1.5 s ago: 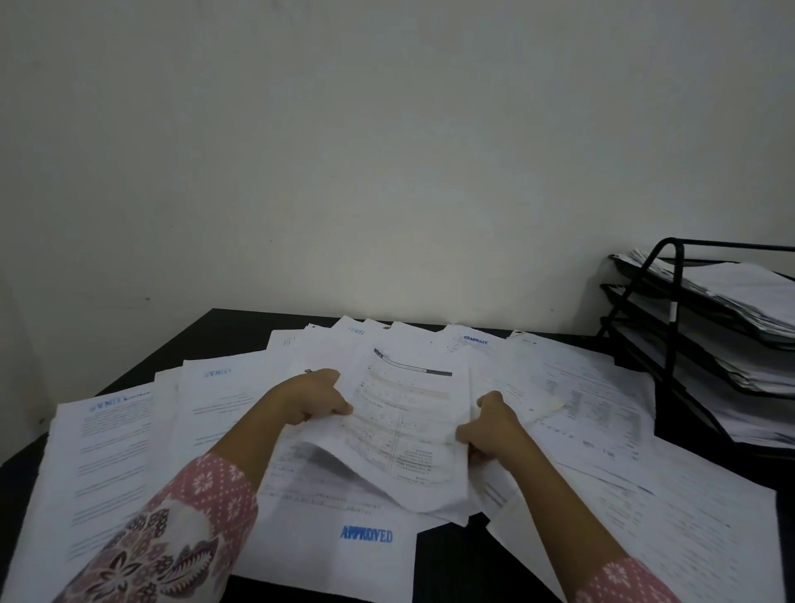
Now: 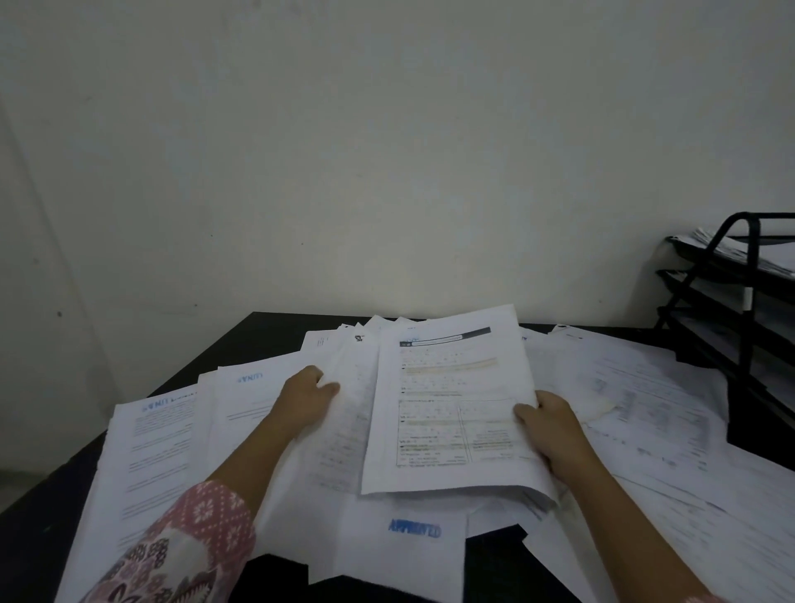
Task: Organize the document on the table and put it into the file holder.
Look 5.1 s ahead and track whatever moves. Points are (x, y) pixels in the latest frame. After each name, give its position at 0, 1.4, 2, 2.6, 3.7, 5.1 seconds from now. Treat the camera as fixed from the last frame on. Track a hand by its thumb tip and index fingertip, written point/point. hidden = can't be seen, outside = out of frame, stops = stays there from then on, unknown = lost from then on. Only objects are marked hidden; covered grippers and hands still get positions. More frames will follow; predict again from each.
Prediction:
stack of printed worksheets with dark header: (450, 408) (405, 391) (434, 405) (451, 422) (498, 338) outside
left hand: (335, 377)/(324, 378) (350, 381)/(334, 353) (375, 388)/(368, 359) (391, 388)/(382, 367) (439, 309)/(425, 299) (723, 420)/(716, 392)
right hand: (520, 410)/(510, 411) (539, 423)/(589, 406) (552, 399)/(542, 387) (499, 395)/(503, 371) (573, 296)/(572, 284) outside

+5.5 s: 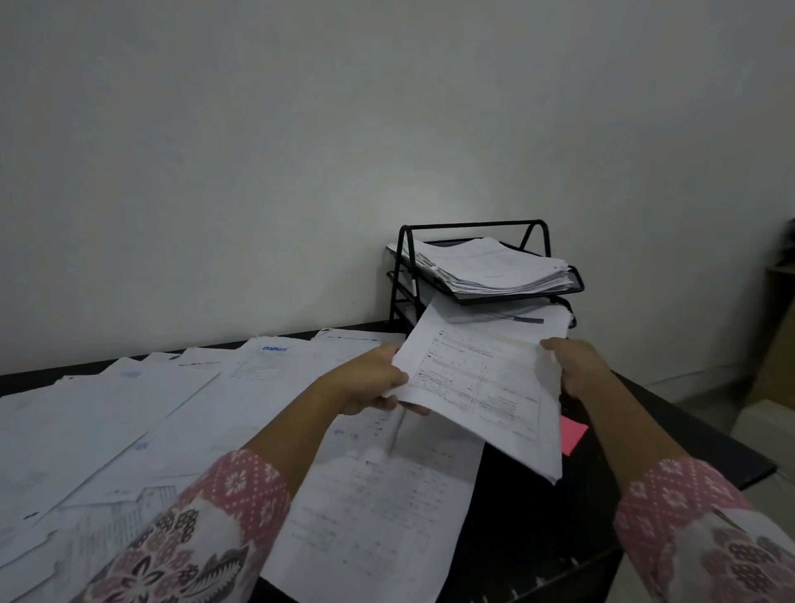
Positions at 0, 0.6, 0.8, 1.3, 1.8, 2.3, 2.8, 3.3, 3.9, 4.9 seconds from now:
stack of printed worksheets with dark header: (487, 375) (498, 324) (505, 328) (497, 315) (493, 317) stops
stack of papers with printed table sheet: (333, 363) (333, 363) (333, 363) (333, 363) (333, 363) (333, 363) (313, 397) (288, 403) (214, 400) (277, 425)
left hand: (405, 378)/(422, 357) (451, 349)/(437, 329) (469, 334)/(458, 327) (401, 409)/(399, 394) (401, 409)/(399, 395) (276, 394)/(270, 383) (273, 392)/(249, 390) (242, 402)/(239, 381) (160, 425)/(153, 404) (227, 430)/(227, 407)
right hand: (539, 347)/(538, 353) (556, 331)/(558, 334) (537, 345)/(537, 346) (522, 317)/(531, 313) (515, 319)/(530, 314) (402, 378)/(410, 383) (348, 413)/(383, 386) (361, 408)/(390, 388) (337, 414)/(363, 394) (404, 424)/(423, 409)

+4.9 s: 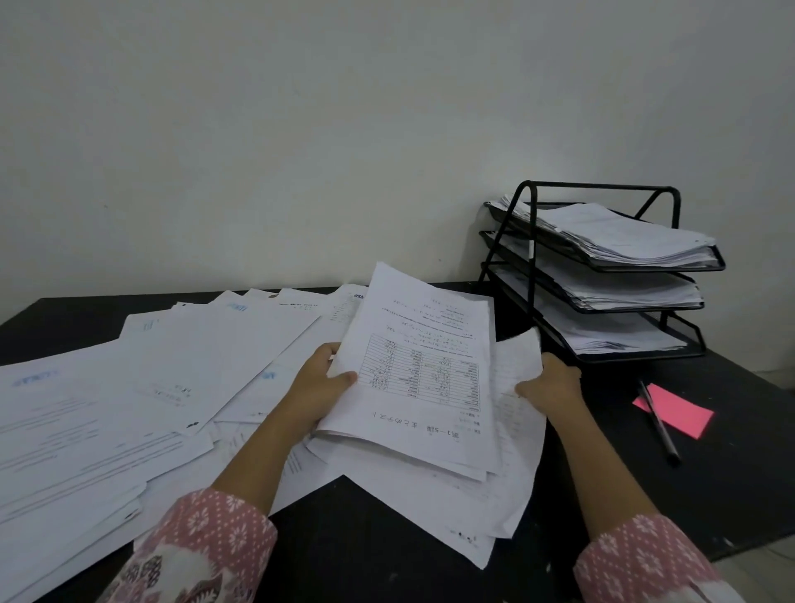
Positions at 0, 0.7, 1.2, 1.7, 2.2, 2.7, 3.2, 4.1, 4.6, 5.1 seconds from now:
stack of papers with printed table sheet: (416, 370) (407, 358) (410, 364) (438, 352) (441, 235) (454, 292) (372, 313) (363, 337) (374, 335) (312, 326)
left hand: (353, 369)/(350, 348) (340, 364)/(333, 344) (343, 366)/(338, 346) (374, 360)/(361, 336) (376, 264)/(367, 249) (387, 294)/(381, 274) (321, 308)/(318, 304) (163, 362)/(104, 355) (138, 348)/(134, 341) (234, 343)/(227, 333)
right hand: (518, 386)/(535, 373) (512, 367)/(525, 335) (513, 352)/(515, 377) (499, 320)/(506, 290) (515, 224)/(524, 201) (500, 283)/(512, 266) (426, 325)/(420, 316) (431, 346)/(423, 346) (438, 344)/(432, 338) (394, 346)/(391, 336)

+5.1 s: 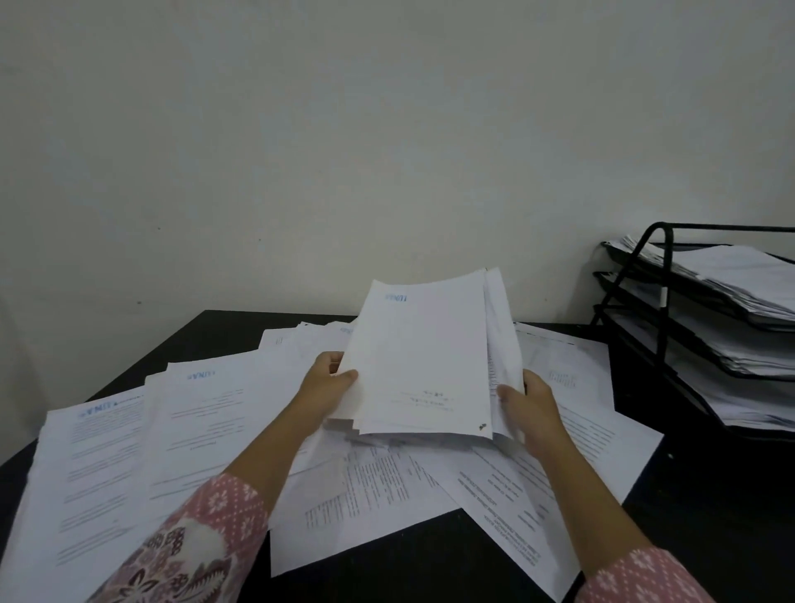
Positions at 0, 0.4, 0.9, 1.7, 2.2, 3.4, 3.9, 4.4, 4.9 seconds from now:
stack of papers with printed table sheet: (425, 358) (437, 333) (463, 326) (560, 313) (709, 335) (756, 293) (757, 287) (743, 282) (759, 279)
left hand: (353, 365)/(346, 355) (391, 364)/(373, 340) (415, 335)/(407, 323) (526, 311)/(512, 297) (683, 346)/(672, 318) (758, 320)/(752, 307) (773, 293)/(742, 288) (750, 289)/(736, 290) (566, 347)/(562, 340)
right hand: (501, 386)/(498, 375) (512, 348)/(502, 359) (533, 352)/(535, 336) (686, 322)/(680, 315) outside outside outside outside (652, 318)/(651, 311)

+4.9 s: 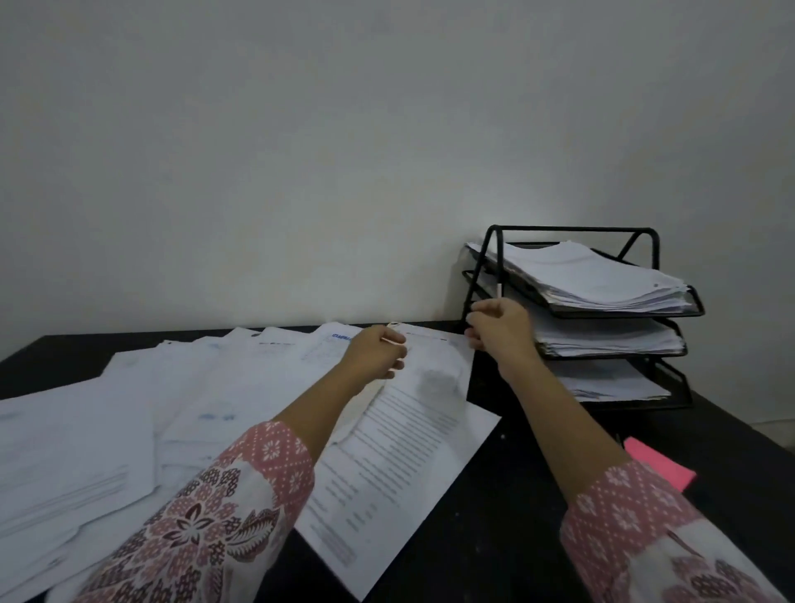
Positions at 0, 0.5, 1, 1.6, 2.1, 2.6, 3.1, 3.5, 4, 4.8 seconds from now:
stack of papers with blue stamp and brown emblem: (317, 367) (317, 367) (307, 383) (273, 396) (279, 403) (289, 403) (309, 396) (342, 402) (379, 407) (381, 326)
left hand: (404, 348)/(404, 341) (253, 385)/(233, 374) (229, 387)/(192, 384) (216, 393)/(196, 397) (232, 403)/(201, 388) (228, 408)/(223, 378) (236, 407)/(234, 380) (268, 406)/(267, 378) (313, 406)/(307, 381) (323, 290)/(308, 276)
right hand: (471, 315)/(472, 309) (370, 399)/(378, 409) (350, 400)/(356, 386) (323, 403)/(346, 374) (334, 400)/(334, 397) (346, 386)/(351, 400) (409, 449)/(480, 411) (449, 399)/(452, 396) (431, 386)/(435, 369) (435, 266)/(452, 244)

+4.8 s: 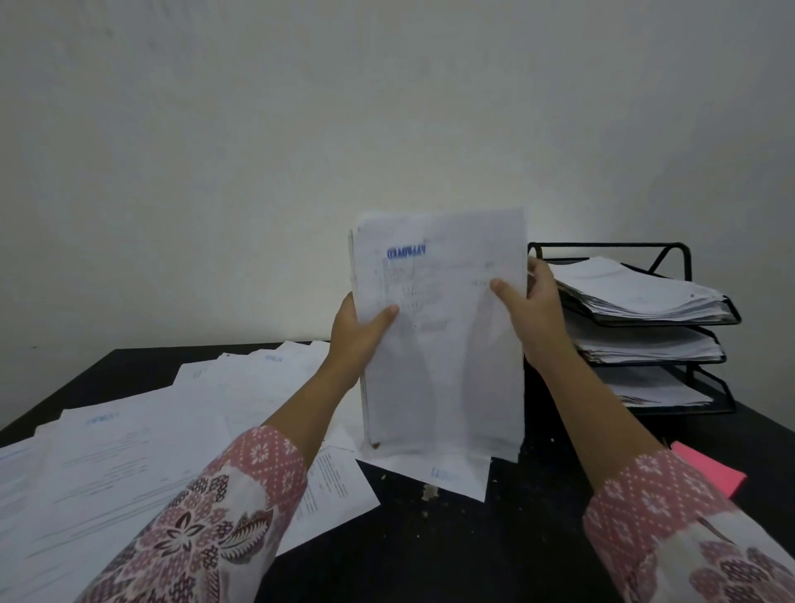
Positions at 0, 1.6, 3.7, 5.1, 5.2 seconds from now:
stack of papers with blue stamp and brown emblem: (441, 333) (611, 421) (631, 342) (513, 303) (513, 303)
left hand: (395, 301)/(378, 289) (542, 412)/(535, 392) (571, 345)/(557, 337) (165, 435)/(115, 437) (168, 435)/(116, 435)
right hand: (494, 279)/(508, 259) (681, 373)/(678, 372) (666, 346)/(673, 339) (283, 424)/(320, 404) (286, 427)/(324, 402)

